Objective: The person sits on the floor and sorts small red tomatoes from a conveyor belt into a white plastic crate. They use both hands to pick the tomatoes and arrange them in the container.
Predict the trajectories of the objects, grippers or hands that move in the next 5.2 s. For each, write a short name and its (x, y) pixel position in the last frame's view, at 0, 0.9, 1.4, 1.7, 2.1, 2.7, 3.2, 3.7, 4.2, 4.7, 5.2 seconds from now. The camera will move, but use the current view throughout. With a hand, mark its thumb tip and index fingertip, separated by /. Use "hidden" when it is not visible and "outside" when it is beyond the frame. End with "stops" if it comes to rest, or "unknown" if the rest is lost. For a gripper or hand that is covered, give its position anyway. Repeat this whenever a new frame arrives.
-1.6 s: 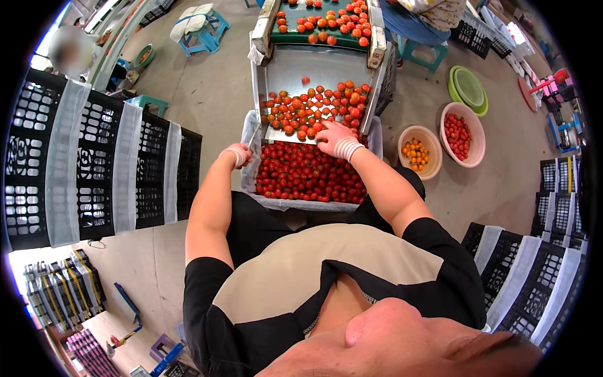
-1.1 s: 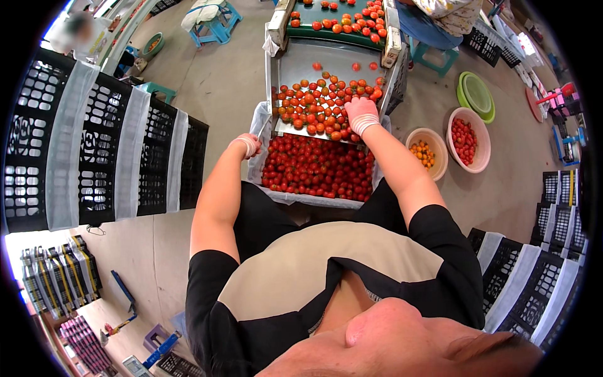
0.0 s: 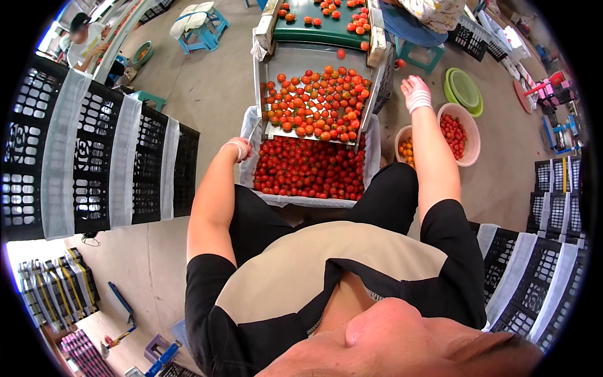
hinged metal chute gate with lever: (309, 134) (300, 136) (297, 136) (319, 139) (309, 139) (309, 138) (307, 136) (310, 140) (309, 141) (309, 139) (308, 146)
small red tomato: hidden hidden hidden hidden hidden hidden (338, 145) (367, 109) (372, 102) stops
left hand: (251, 148)/(250, 152) (255, 154)/(253, 156) (256, 158)/(255, 160) (257, 157)/(255, 160) (257, 160)/(255, 161) (254, 157)/(254, 160) (255, 157)/(254, 160) (254, 155)/(253, 159) (252, 157)/(250, 161) (253, 157)/(251, 161) (257, 160)/(255, 163)
right hand: (410, 76)/(411, 75) (309, 149)/(305, 134) (299, 148)/(296, 130) (285, 141)/(281, 119) (344, 114)/(341, 100) (338, 145)/(331, 133) (340, 147)/(339, 143) (370, 107)/(368, 104) (377, 99)/(376, 93) (372, 102)/(373, 95) (369, 102)/(370, 96)

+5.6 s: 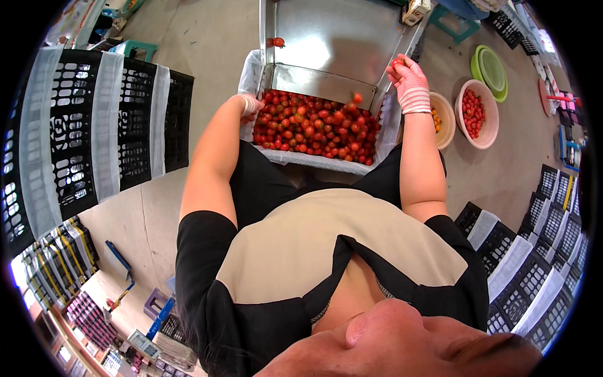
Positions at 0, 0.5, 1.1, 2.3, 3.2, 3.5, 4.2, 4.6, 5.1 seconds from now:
left hand: (264, 108)/(257, 109) (259, 106)/(256, 107) (250, 73)/(252, 71) (249, 50)/(255, 53) (247, 50)/(252, 51) (245, 50)/(250, 50) (244, 53)/(248, 51) (242, 57)/(246, 55) (244, 83)/(244, 78)
right hand: (397, 63)/(398, 56) (397, 62)/(398, 55) (398, 62)/(398, 56) (311, 116)/(332, 89) (366, 118)/(369, 112) (368, 138)/(365, 133) (405, 75)/(381, 68) (362, 96)/(355, 85) (346, 112)/(346, 99)

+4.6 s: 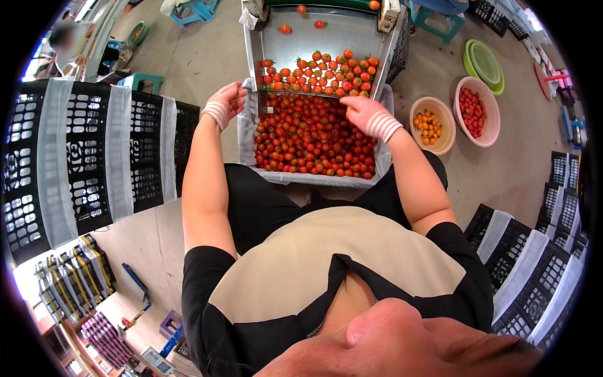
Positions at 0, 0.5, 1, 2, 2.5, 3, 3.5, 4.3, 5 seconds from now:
hinged metal chute gate with lever: (311, 94) (312, 101) (310, 103) (308, 108) (310, 109) stops
left hand: (236, 87)/(239, 84) (239, 111)/(241, 105) (242, 119)/(244, 112) (247, 133)/(247, 133) (250, 132)/(249, 132) (252, 131)/(251, 131) (255, 132)/(252, 132) stops
right hand: (348, 110)/(341, 100) (337, 127)/(337, 115) (346, 92)/(351, 76) (341, 108)/(343, 94) (339, 112)/(342, 100) (338, 114)/(341, 103) (338, 117)/(340, 105) (353, 80)/(355, 68) (339, 92)/(337, 89)

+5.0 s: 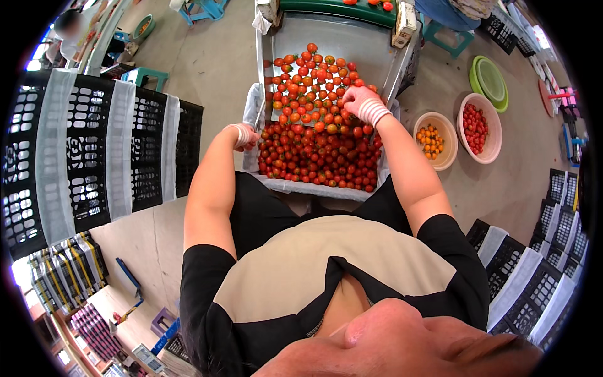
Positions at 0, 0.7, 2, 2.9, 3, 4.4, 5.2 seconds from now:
handful of red tomatoes: hidden (347, 91) (363, 96) hidden hidden (344, 98) (354, 93)
right hand: (348, 104)/(346, 101) (352, 97)/(343, 70) (357, 77)/(356, 81) (330, 98)/(331, 95) (335, 90)/(335, 87) (359, 75)/(337, 82) (374, 70)/(349, 73)

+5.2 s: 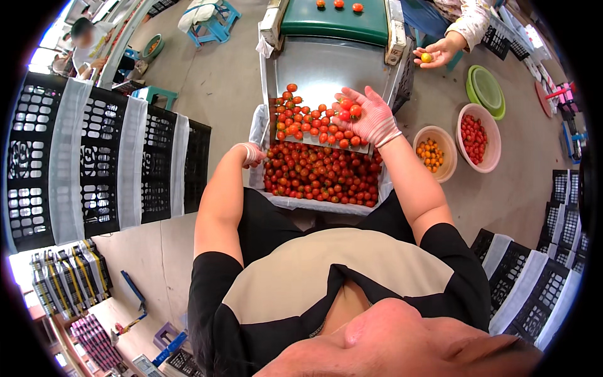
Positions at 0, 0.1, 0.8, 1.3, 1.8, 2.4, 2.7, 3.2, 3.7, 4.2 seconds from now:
hinged metal chute gate with lever: (320, 141) (320, 141) (321, 140) (322, 145) (324, 135) (316, 125) (322, 124) stops
handful of red tomatoes: (351, 110) (352, 110) (343, 132) hidden hidden hidden hidden hidden hidden hidden
left hand: (265, 158)/(260, 161) (265, 158)/(260, 161) (264, 156)/(260, 159) (271, 157)/(267, 154) (270, 157)/(268, 158) (243, 116)/(250, 120) (268, 152)/(268, 152) (310, 178)/(320, 170) (293, 174)/(284, 158) (325, 196)/(324, 192)
right hand: (368, 87)/(345, 92) (366, 89)/(347, 93) (343, 114)/(338, 114) (347, 115)/(353, 105) (328, 174)/(332, 171) (327, 184)/(323, 177) (354, 147)/(358, 136) (351, 188)/(341, 176) (359, 195)/(355, 178) (338, 199)/(340, 197)

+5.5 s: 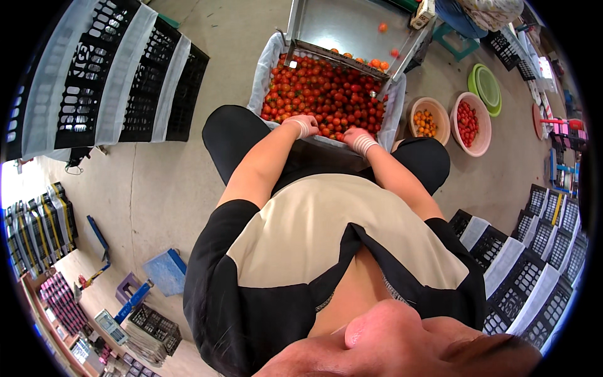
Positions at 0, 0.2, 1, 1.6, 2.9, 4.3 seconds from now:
hinged metal chute gate with lever: (340, 59) (340, 59) (340, 59) (340, 59) (340, 59) (335, 72)
small orange-red tomato: hidden hidden (348, 103) (418, 92) hidden hidden
left hand: (316, 131)/(314, 128) (315, 129)/(314, 128) (313, 129)/(310, 128) (307, 129)/(305, 128) (284, 106)/(286, 102) (266, 62)/(270, 60)
right hand: (346, 138)/(345, 132) (352, 120)/(352, 113) (344, 108)/(346, 102) (412, 97)/(413, 93) (394, 54)/(393, 51) (397, 44)/(396, 41)

